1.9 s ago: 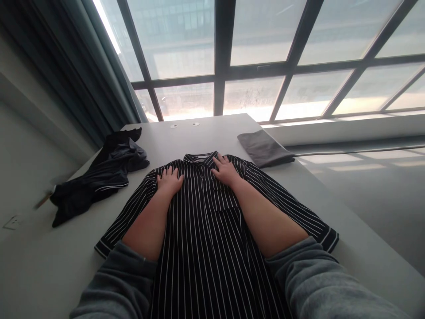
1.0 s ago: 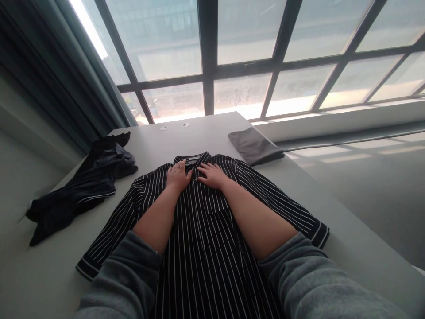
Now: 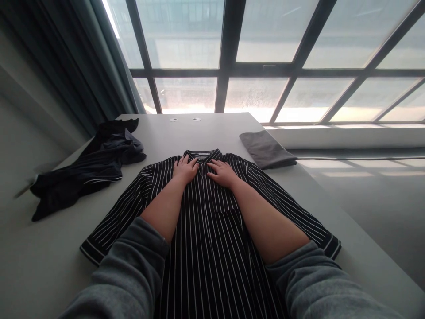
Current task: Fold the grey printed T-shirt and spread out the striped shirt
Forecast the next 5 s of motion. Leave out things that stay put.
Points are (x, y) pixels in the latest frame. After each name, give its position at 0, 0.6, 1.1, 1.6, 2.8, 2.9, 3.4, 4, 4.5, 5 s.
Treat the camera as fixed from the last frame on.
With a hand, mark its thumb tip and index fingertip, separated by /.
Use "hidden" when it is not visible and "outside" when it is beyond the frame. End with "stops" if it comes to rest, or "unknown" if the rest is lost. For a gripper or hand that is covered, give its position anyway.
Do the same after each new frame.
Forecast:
left hand: (197, 163)/(196, 158) (191, 155)/(192, 156) (189, 154)/(185, 154) (194, 156)/(187, 153) (195, 158)/(188, 151) (195, 157)/(188, 151) (197, 155)/(190, 148) (182, 153)/(176, 149) (176, 152)/(169, 149) (176, 150)/(167, 147)
right hand: (207, 173)/(207, 163) (211, 157)/(210, 154) (213, 154)/(215, 152) (209, 155)/(213, 147) (210, 153)/(217, 148) stops

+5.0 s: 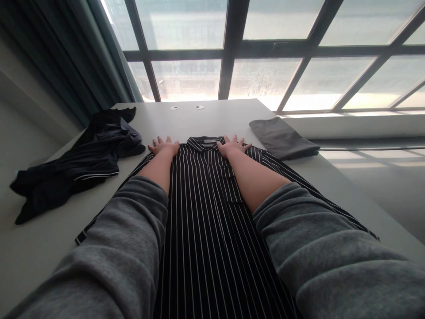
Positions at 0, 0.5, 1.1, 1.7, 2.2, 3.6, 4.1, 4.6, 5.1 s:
left hand: (177, 140)/(168, 137) (173, 141)/(167, 140) (149, 184)/(147, 171) (126, 194)/(128, 181) (188, 162)/(183, 154) (193, 150)/(185, 145) (190, 150)/(183, 144) (189, 150)/(182, 144) (183, 150)/(175, 145)

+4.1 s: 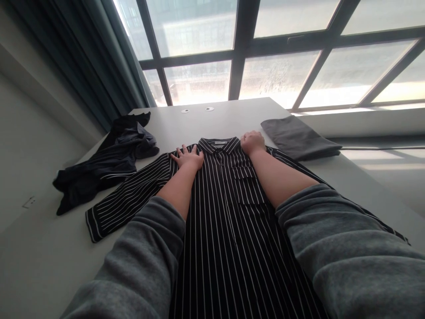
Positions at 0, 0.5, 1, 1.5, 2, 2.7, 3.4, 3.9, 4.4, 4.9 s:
black striped shirt: (222, 206) (223, 205) (221, 205) (217, 208) (214, 215) (208, 223) (222, 230) (218, 236) (215, 234) (215, 229)
left hand: (202, 151)/(194, 146) (200, 151)/(194, 145) (194, 151)/(187, 147) (169, 168)/(165, 159) (112, 221)/(113, 204) (102, 214)/(104, 203) (103, 214)/(102, 202) (98, 216)/(98, 209) (84, 214)/(79, 204) (96, 215)/(86, 213)
right hand: (244, 136)/(245, 138) (202, 154)/(197, 148) (199, 151)/(199, 142) (198, 151)/(197, 144) (198, 152)/(197, 144) (184, 167)/(187, 155) outside outside (326, 273)/(314, 236) outside/(396, 283)

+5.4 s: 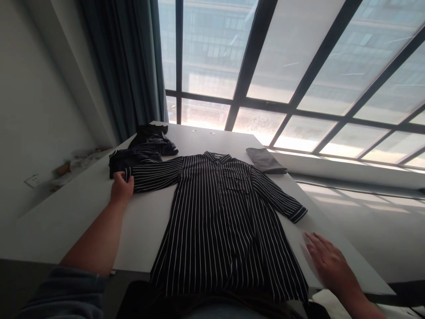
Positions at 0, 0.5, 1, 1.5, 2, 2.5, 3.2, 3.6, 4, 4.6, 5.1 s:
black striped shirt: (213, 206) (213, 206) (216, 206) (224, 207) (220, 206) (218, 205) (217, 204) (217, 203) (217, 203) (214, 203) (214, 203)
left hand: (131, 177)/(123, 173) (137, 178)/(135, 174) (141, 164)/(139, 158) (182, 142)/(182, 137) (219, 177)/(215, 170) (205, 173)/(200, 169) (215, 178)/(206, 171) (216, 180)/(207, 172) (194, 184)/(189, 177) (180, 182)/(178, 176) (180, 183)/(178, 177)
right hand: (309, 247)/(306, 235) (309, 246)/(309, 233) (309, 246)/(309, 233) (309, 246)/(309, 233) (310, 246)/(308, 234) (309, 245)/(307, 235) (308, 245)/(306, 235) (308, 245)/(306, 235) (300, 241)/(299, 229) (289, 207)/(294, 202) (299, 210)/(305, 206)

